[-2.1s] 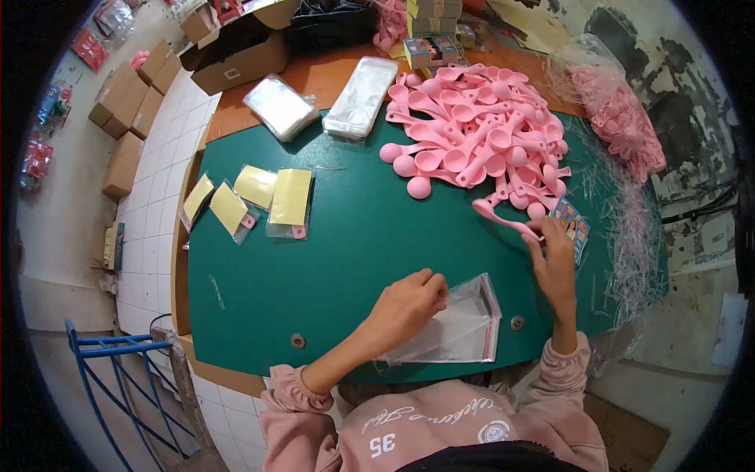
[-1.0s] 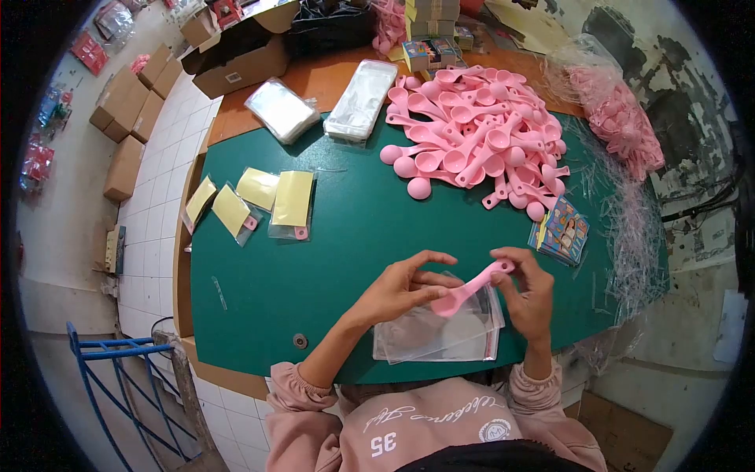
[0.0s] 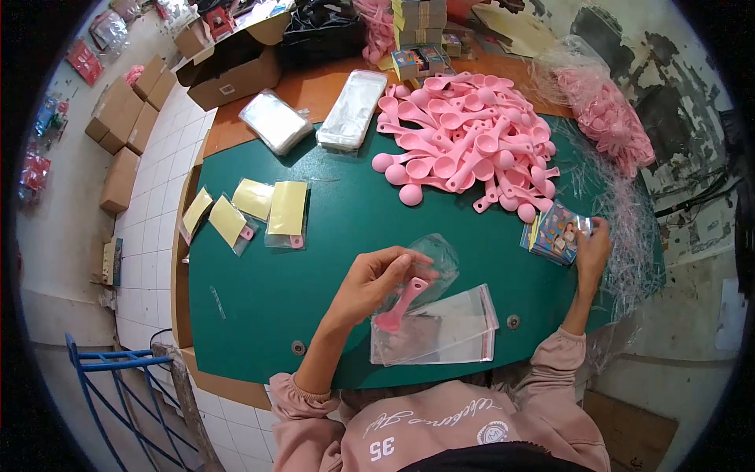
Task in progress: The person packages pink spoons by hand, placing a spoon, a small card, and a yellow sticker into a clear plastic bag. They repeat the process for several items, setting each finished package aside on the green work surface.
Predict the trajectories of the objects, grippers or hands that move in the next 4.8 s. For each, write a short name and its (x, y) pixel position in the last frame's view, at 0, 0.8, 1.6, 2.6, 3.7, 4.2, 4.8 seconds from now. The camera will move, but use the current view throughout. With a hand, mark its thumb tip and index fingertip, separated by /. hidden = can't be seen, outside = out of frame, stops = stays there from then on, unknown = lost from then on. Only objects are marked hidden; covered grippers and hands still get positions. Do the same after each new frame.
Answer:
pink plastic spoon: (401, 306) (401, 310) (397, 315) (397, 321) (435, 318) (438, 306) (425, 266)
clear plastic bag: (415, 287) (407, 302) (412, 299) (411, 311) (438, 309) (444, 297) (415, 249)
printed card with yellow back: (564, 231) (479, 257) (572, 209) (473, 294) (439, 305) (437, 293) (414, 234)
left hand: (409, 256)/(427, 263) (417, 264)/(435, 270) (420, 271)/(431, 277) (428, 281)/(430, 283) (419, 325)/(420, 291) (410, 314)/(409, 254) (382, 298)/(372, 270)
right hand: (577, 227)/(592, 219) (509, 246)/(514, 239) (594, 208)/(600, 209) (496, 283)/(498, 273) (458, 304)/(464, 296) (462, 294)/(465, 281) (412, 316)/(413, 299)

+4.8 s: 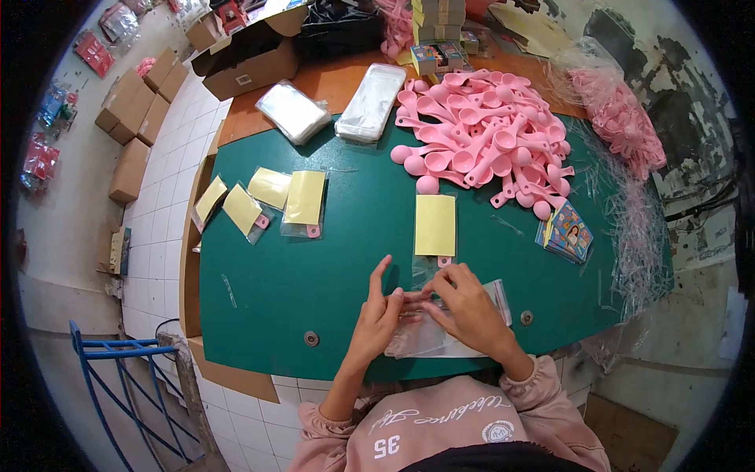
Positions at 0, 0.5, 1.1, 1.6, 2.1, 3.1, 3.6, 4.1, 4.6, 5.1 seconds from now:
pink plastic spoon: (444, 258) (442, 270) (439, 282) (449, 279) (451, 300) (447, 295) hidden hidden hidden hidden
clear plastic bag: (434, 241) (435, 247) (430, 260) (437, 261) (431, 275) (423, 268) (294, 183) hidden hidden hidden
printed card with yellow back: (435, 225) (435, 236) (430, 246) (433, 246) (428, 268) (421, 263) (292, 179) hidden hidden hidden
bagged spoon with yellow card: (270, 188) (270, 188) (270, 188) (270, 188) (270, 188) (270, 188) (266, 187) (203, 191) hidden hidden
bagged spoon with yellow card: (245, 212) (245, 212) (245, 212) (245, 212) (245, 212) (245, 212) (245, 212) (195, 216) hidden hidden
left hand: (399, 289)/(389, 261) (414, 302)/(401, 263) (413, 290)/(406, 262) (422, 299)/(434, 293) (430, 322)/(430, 313) (421, 309)/(415, 288) (336, 223)/(322, 191) (237, 209)/(227, 190) (258, 226)/(251, 209) (467, 305)/(472, 286)
right hand: (429, 309)/(431, 291) (429, 315)/(436, 300) (460, 350)/(461, 329) (555, 252)/(568, 209) (458, 314)/(461, 298) (453, 289)/(449, 268) (519, 194)/(521, 174) (517, 191)/(517, 173) (556, 181)/(558, 169) (561, 250)/(561, 246)

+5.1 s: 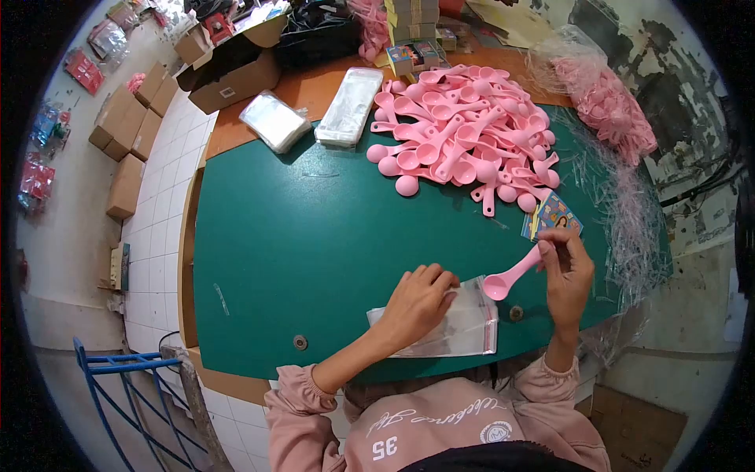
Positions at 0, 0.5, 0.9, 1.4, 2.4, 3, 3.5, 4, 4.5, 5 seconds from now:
pink plastic spoon: (512, 274) (513, 283) (502, 265) (491, 268) (453, 297) (390, 300) (399, 301) (405, 308) (407, 308) (424, 299)
clear plastic bag: (442, 312) (436, 316) (431, 316) (430, 314) (431, 311) (409, 269) (422, 279) (417, 297) (416, 300) (421, 295)
printed card with yellow back: (558, 217) (558, 217) (558, 217) (558, 217) (558, 217) (555, 221) (536, 218) (474, 279) stops
left hand: (452, 303)/(456, 283) (451, 299)/(453, 284) (452, 294)/(448, 280) (444, 287)/(446, 272) (446, 290)/(452, 282) (402, 245)/(428, 257) (426, 258)/(443, 271) (432, 272)/(436, 285) (435, 274)/(445, 286) (440, 276)/(444, 273)
right hand: (543, 242)/(543, 237) (545, 256)/(544, 251) (542, 250)/(543, 247) (525, 255)/(531, 252) (485, 263)/(492, 257) (572, 220)/(585, 205) (562, 216)/(562, 206) (496, 263)/(491, 254) (499, 266)/(492, 255) (497, 274)/(490, 259)

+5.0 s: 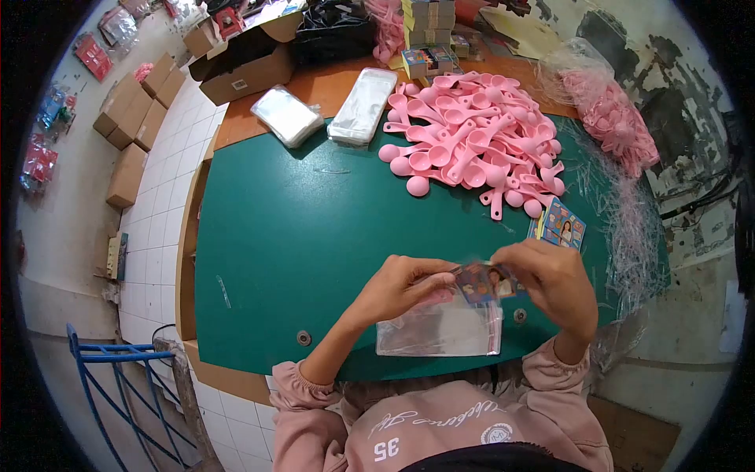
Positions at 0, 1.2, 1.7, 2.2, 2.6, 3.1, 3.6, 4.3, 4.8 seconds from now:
pink plastic spoon: (434, 297) (441, 267) (429, 261) (430, 286) (436, 287) (441, 286) (441, 300) stops
clear plastic bag: (432, 293) (450, 262) (415, 243) (414, 263) (422, 266) (426, 268) (426, 275) stops
printed card with yellow back: (486, 282) (440, 256) (416, 226) (413, 252) (418, 252) (422, 252) (423, 265) stops
left hand: (452, 274)/(455, 272) (394, 284)/(387, 235) (400, 311)/(382, 273) (406, 311)/(388, 269) (414, 310)/(416, 277) (423, 314)/(440, 307) (410, 332)/(408, 315) (414, 312)/(405, 308) (413, 318)/(408, 287)
right hand: (508, 273)/(502, 258) (467, 256)/(466, 246) (415, 320)/(415, 304) (418, 338)/(420, 325) (507, 347)/(507, 333) (462, 318)/(458, 285) (452, 324)/(449, 308) (451, 300)/(457, 294) (455, 299)/(449, 280)

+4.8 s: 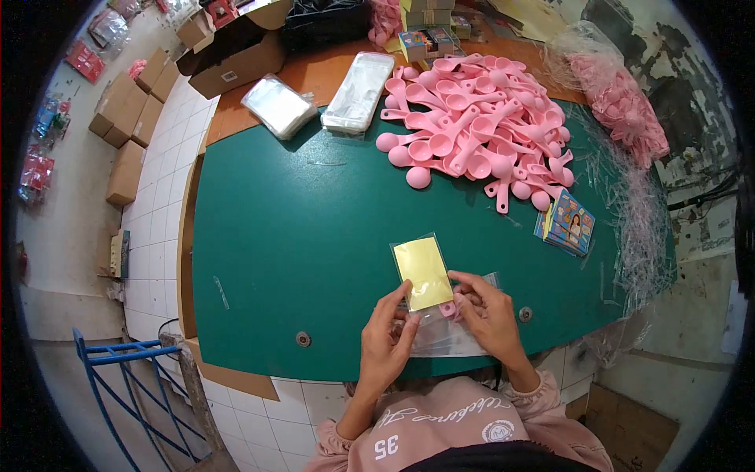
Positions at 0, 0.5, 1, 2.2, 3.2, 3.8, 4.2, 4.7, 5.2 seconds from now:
pink plastic spoon: (447, 308) (297, 277) (215, 233) stops
clear plastic bag: (425, 278) (274, 251) (202, 234) stops
printed card with yellow back: (422, 273) (271, 245) (199, 234) stops
pink plastic spoon: hidden hidden hidden (484, 176) (467, 217) (458, 225) (446, 241) (390, 283) (394, 285)
clear plastic bag: hidden (440, 310) (451, 308) (443, 279) (425, 267) (422, 272) (420, 276) (407, 266) (409, 269)
pile of pink spoons: (478, 123) (478, 123) (479, 121) (471, 137) stops
left hand: (414, 319)/(408, 287) (268, 285)/(258, 261) (463, 303)/(463, 272) (448, 264)/(448, 251) (418, 237)/(418, 232) (427, 240)/(426, 219) (425, 242)/(436, 249) (407, 225)/(429, 230) (417, 232)/(434, 238)
right hand: (458, 299)/(451, 279) (624, 194)/(615, 194) (494, 143)/(479, 113) (486, 201)/(480, 172) (480, 194)/(470, 179) (479, 200)/(473, 177) (464, 213)/(474, 193) (521, 225)/(514, 190) (587, 221)/(601, 206)

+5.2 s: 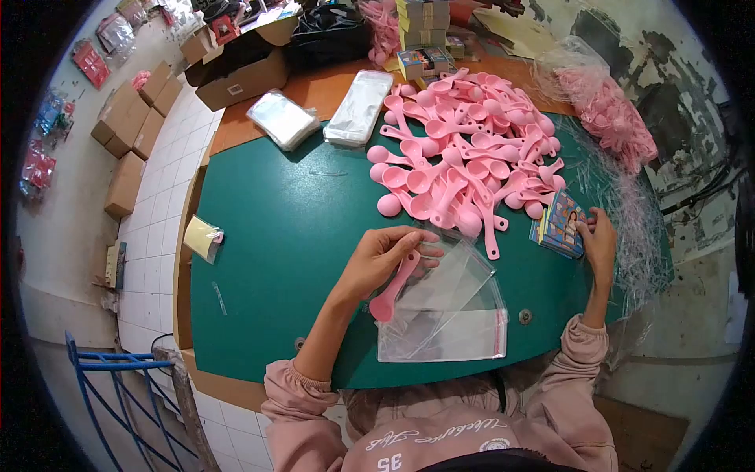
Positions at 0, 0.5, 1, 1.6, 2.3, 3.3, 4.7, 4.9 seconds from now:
pink plastic spoon: (395, 287) (387, 291) (385, 293) (420, 296) (432, 245) (431, 261) (439, 266) (439, 266)
clear plastic bag: (409, 271) (406, 275) (402, 279) (432, 281) (447, 247) (410, 241) (421, 250) (421, 250)
printed card with yellow back: (563, 223) (502, 201) (452, 265) (434, 274) (441, 236) (406, 229) (418, 235) (418, 235)
left hand: (418, 233)/(434, 241) (415, 238)/(432, 244) (422, 254)/(428, 255) (400, 294)/(410, 255) (387, 258)/(383, 226) (406, 258)/(384, 221) (416, 287)/(412, 254) (417, 292)/(412, 256)
right hand: (581, 225)/(593, 209) (527, 207)/(524, 191) (464, 255)/(454, 235) (453, 276)/(458, 266) (455, 243)/(471, 238) (428, 243)/(431, 221) (429, 309)/(432, 299) (428, 315)/(428, 303)

